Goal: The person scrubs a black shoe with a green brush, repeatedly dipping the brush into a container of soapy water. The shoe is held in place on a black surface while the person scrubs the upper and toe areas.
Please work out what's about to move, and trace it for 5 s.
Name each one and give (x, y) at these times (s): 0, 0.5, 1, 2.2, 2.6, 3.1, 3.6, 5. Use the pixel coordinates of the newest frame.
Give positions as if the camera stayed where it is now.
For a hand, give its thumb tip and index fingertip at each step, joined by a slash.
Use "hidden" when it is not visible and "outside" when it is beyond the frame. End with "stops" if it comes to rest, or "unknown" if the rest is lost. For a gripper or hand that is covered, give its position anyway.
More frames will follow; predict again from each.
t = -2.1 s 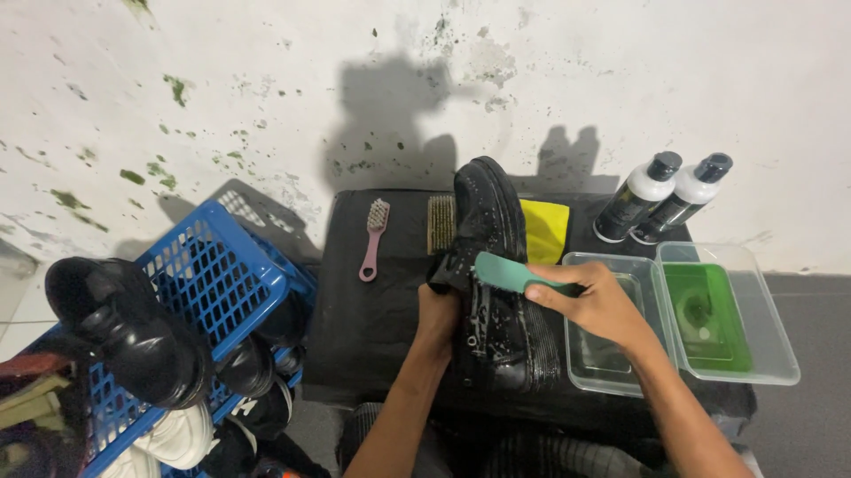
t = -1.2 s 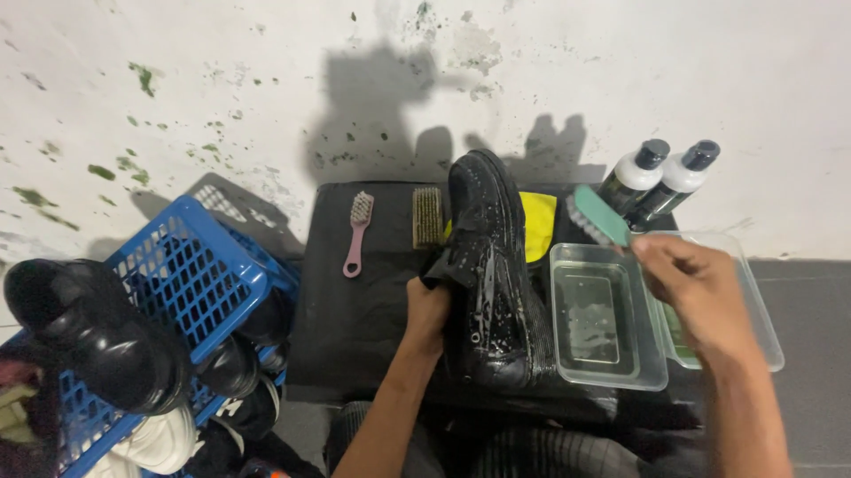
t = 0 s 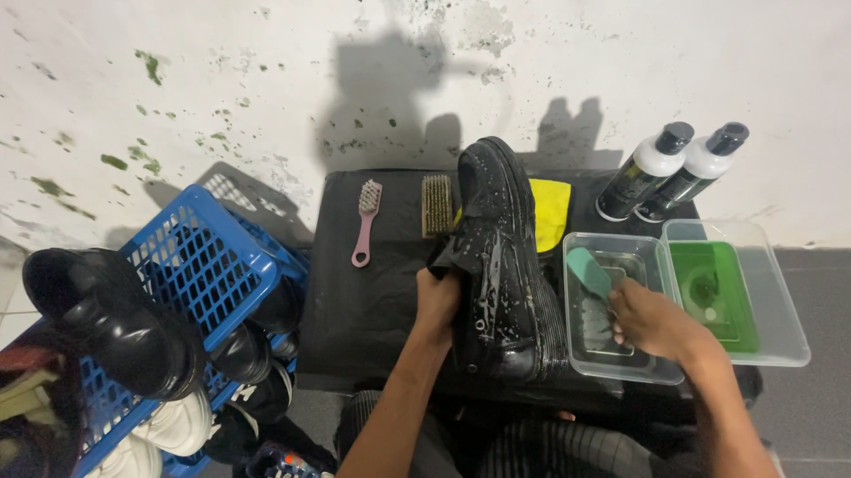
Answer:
black leather shoe: (503, 262) (503, 264) (503, 267) (511, 276) (517, 279) (515, 275) (515, 275) (508, 263)
green scrubbing brush: (597, 280) (630, 259) (513, 247) (525, 215) (541, 173) (544, 267) (529, 282) (531, 226)
left hand: (460, 260)/(465, 278) (464, 262)/(475, 274) (462, 263)/(474, 281) (463, 274)/(477, 284) (465, 272)/(476, 287) (465, 274)/(477, 291) (468, 271)/(458, 293) (472, 258)/(482, 275)
right hand: (611, 295)/(612, 320) (643, 272)/(655, 289) (536, 260)/(522, 245) (540, 222)/(531, 209) (548, 215)/(538, 198) (556, 277)/(544, 257) (547, 295)/(537, 280) (548, 252)/(536, 227)

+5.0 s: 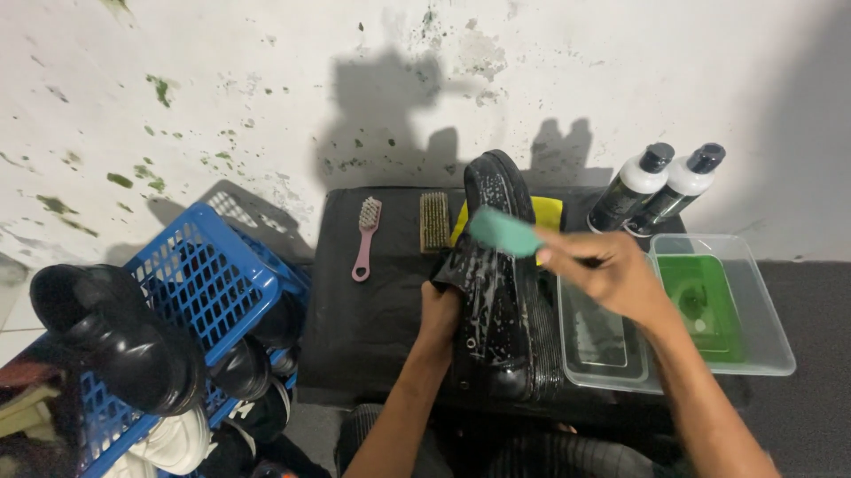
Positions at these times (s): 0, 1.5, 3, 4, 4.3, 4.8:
green scrubbing brush: (521, 239) (524, 272) (522, 251) (519, 278) (521, 293) (527, 261)
left hand: (466, 271)/(476, 288) (464, 277)/(467, 300) (461, 281)/(470, 301) (452, 274)/(463, 304) (457, 268)/(465, 297) (457, 273)/(475, 295)
right hand: (538, 264)/(526, 240) (543, 282)/(530, 260) (540, 264)/(533, 242) (541, 269)/(530, 247) (540, 303)/(526, 284) (542, 293)/(530, 271)

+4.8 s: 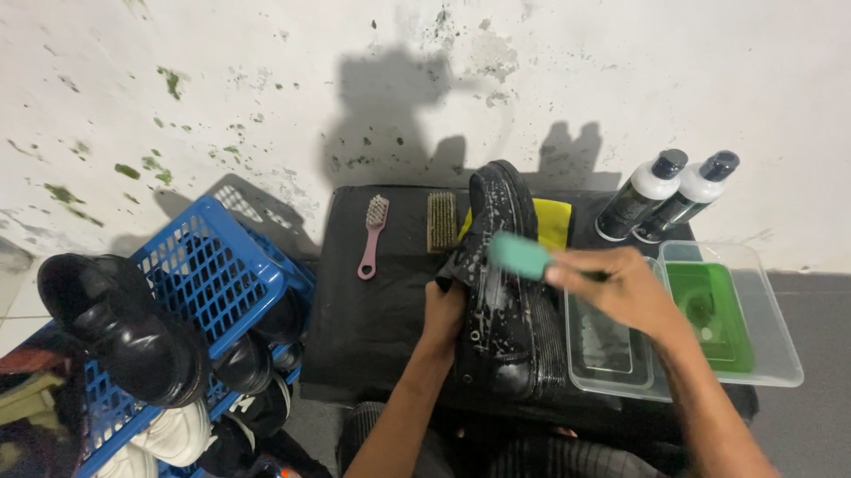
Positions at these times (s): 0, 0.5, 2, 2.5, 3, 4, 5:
green scrubbing brush: (536, 262) (537, 254) (539, 261) (538, 278) (533, 324) (542, 289) (533, 326)
right hand: (551, 294)/(539, 272) (552, 303)/(536, 281) (570, 274)/(548, 252) (558, 286)/(536, 268) (556, 328)/(536, 315) (555, 299)/(552, 293) (546, 332)/(568, 345)

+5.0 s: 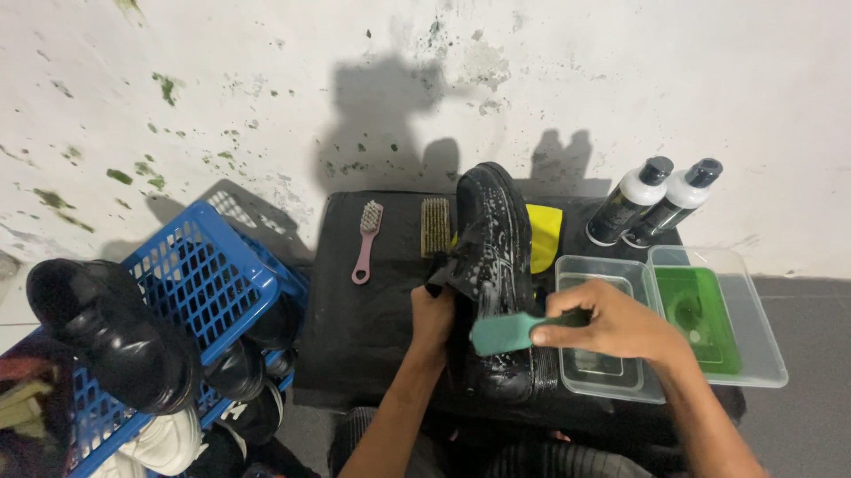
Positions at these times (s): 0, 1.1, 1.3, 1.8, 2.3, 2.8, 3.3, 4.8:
green scrubbing brush: (523, 329) (533, 233) (531, 235) (533, 247) (532, 239) (529, 245) (536, 261) (518, 290)
right hand: (536, 335)/(557, 349) (553, 255)/(543, 259) (552, 257)/(538, 245) (561, 255)/(552, 249) (557, 256)/(544, 257) (555, 261)/(540, 263) (552, 262)/(548, 282) (535, 291)/(536, 310)

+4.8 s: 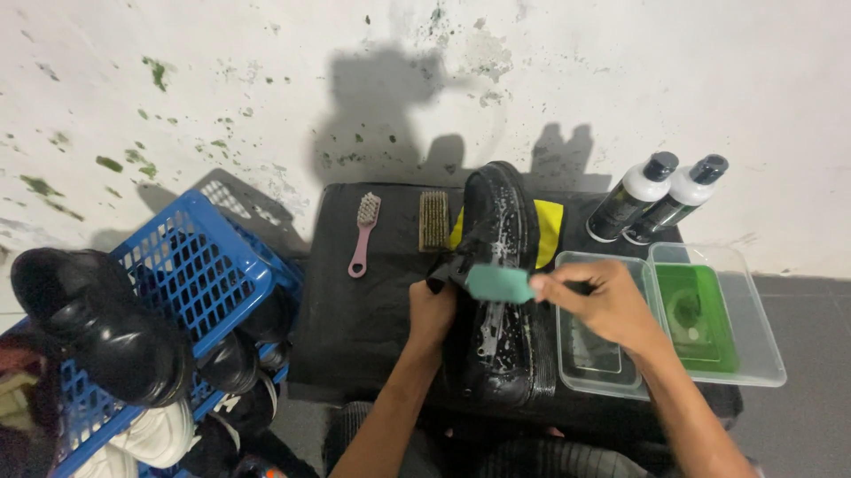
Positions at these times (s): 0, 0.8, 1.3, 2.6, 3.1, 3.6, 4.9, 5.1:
green scrubbing brush: (519, 285) (531, 306) (535, 255) (529, 325) (515, 340) (520, 373) (545, 227) (548, 223)
right hand: (536, 287)/(536, 305) (544, 302)/(551, 321) (540, 261)/(553, 301) (533, 325)/(576, 354) (519, 342)/(566, 361) (527, 376)/(583, 380) (568, 248)/(554, 250) (571, 242)/(558, 248)

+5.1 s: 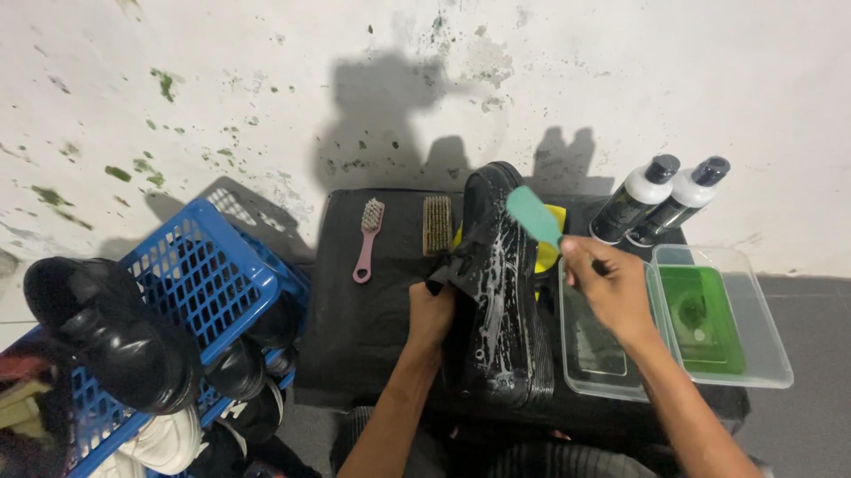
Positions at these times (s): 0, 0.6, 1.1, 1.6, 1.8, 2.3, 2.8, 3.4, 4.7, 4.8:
black leather shoe: (496, 284) (496, 284) (493, 284) (492, 283) (494, 283) (494, 285) (485, 271) stops
green scrubbing brush: (544, 227) (538, 284) (538, 294) (578, 228) (544, 237) (536, 250) (542, 250) (545, 249) (626, 279) (635, 288)
left hand: (450, 276)/(462, 298) (446, 280)/(459, 301) (447, 278)/(457, 300) (445, 280)/(458, 302) (445, 282)/(457, 302) (442, 285)/(454, 308) (446, 281)/(458, 286) (463, 291)/(465, 282) (455, 290)/(454, 271) (454, 288)/(464, 281)
right hand: (566, 246)/(554, 252) (558, 285)/(544, 289) (553, 290)/(553, 307) (560, 250)/(547, 286) (534, 257)/(528, 276) (514, 279)/(532, 315) (519, 270)/(530, 307) (519, 283)/(522, 301) (648, 275)/(678, 315) (651, 288)/(650, 306)

